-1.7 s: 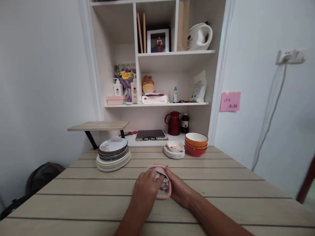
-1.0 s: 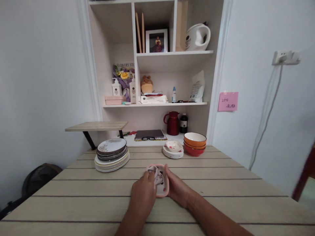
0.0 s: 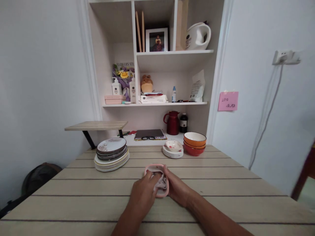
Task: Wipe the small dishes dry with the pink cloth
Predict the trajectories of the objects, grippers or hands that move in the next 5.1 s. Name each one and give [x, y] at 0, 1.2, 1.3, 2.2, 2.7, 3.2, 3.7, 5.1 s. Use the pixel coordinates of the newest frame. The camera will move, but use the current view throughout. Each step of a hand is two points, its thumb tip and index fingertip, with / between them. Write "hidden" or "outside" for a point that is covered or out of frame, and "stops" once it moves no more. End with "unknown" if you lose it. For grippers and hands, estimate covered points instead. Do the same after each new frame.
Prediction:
pale pink cloth: [159, 182] [156, 181] [158, 182] [155, 179] [155, 176] [156, 174] [159, 183] [152, 174]
left hand: [153, 189]/[162, 176] [155, 186]/[156, 186] [157, 188]/[159, 184] [157, 187]/[160, 190] [156, 183]/[161, 179] [151, 178]/[155, 172] [153, 187]/[157, 183] [152, 179]/[156, 176]

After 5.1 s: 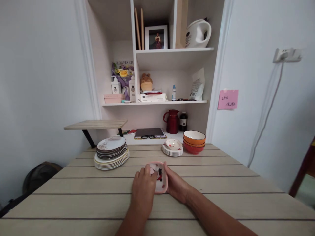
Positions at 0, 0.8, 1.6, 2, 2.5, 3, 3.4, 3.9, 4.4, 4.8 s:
pale pink cloth: [152, 172] [157, 177] [159, 179] [153, 170] [158, 178] [158, 179] [155, 175] [155, 177] stops
left hand: [151, 177]/[156, 174] [152, 181]/[157, 175] [153, 188]/[162, 176] [145, 176]/[152, 165] [152, 185]/[158, 168] [151, 186]/[163, 181] [147, 179]/[156, 174] [148, 179]/[155, 168] [149, 187]/[161, 178] [151, 184]/[160, 180]

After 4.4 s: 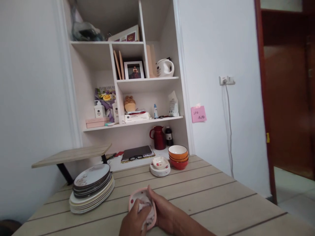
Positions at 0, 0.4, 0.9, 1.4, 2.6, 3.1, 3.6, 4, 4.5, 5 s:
pale pink cloth: [145, 212] [144, 211] [144, 208] [146, 211] [147, 211] [145, 203] [142, 201] [141, 203] [140, 205] [144, 211]
left hand: [139, 224]/[151, 209] [140, 220]/[150, 211] [139, 213]/[146, 197] [140, 224]/[148, 203] [140, 226]/[154, 207] [142, 212]/[149, 208] [141, 210]/[149, 199] [140, 212]/[144, 198] [137, 212]/[143, 199] [136, 220]/[145, 207]
right hand: [148, 185]/[135, 202] [148, 186]/[136, 202] [146, 189]/[138, 198] [149, 188]/[141, 195] [151, 184]/[136, 203] [150, 185]/[136, 200] [149, 186]/[136, 198] [149, 185]/[136, 200] [148, 188]/[137, 198] [148, 188]/[140, 195]

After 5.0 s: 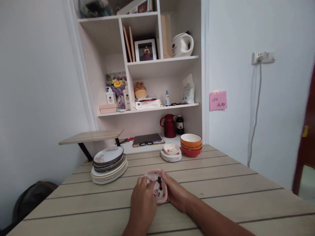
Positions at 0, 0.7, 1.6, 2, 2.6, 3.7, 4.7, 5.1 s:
pale pink cloth: [155, 188] [158, 190] [153, 180] [158, 187] [153, 181] [157, 188] [155, 178] [156, 186]
left hand: [148, 195]/[156, 186] [153, 198]/[164, 187] [147, 184]/[152, 174] [151, 195]/[157, 183] [151, 187]/[151, 177] [150, 196]/[159, 183] [154, 184]/[159, 178] [150, 192]/[156, 188]

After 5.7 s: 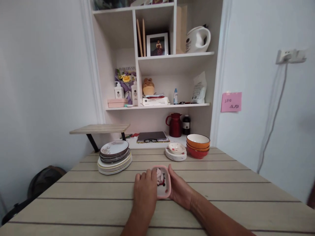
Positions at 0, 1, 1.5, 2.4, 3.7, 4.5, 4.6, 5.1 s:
pale pink cloth: [158, 176] [163, 182] [156, 176] [162, 180] [158, 177] [163, 182] [163, 185] [162, 182]
left hand: [153, 180]/[156, 171] [158, 188]/[165, 175] [156, 183]/[159, 186] [152, 179]/[161, 166] [153, 182]/[160, 177] [154, 188]/[165, 178] [156, 193]/[167, 180] [153, 180]/[159, 178]

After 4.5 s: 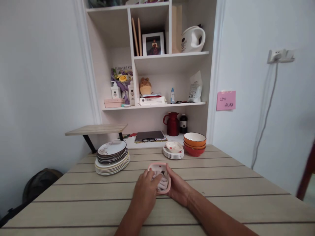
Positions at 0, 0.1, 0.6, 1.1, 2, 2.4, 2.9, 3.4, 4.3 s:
left hand: [152, 187]/[162, 177] [153, 192]/[165, 179] [151, 179]/[156, 177] [151, 191]/[162, 178] [155, 189]/[166, 190] [152, 179]/[156, 180] [152, 180]/[159, 173] [154, 190]/[157, 185] [154, 190]/[163, 183]

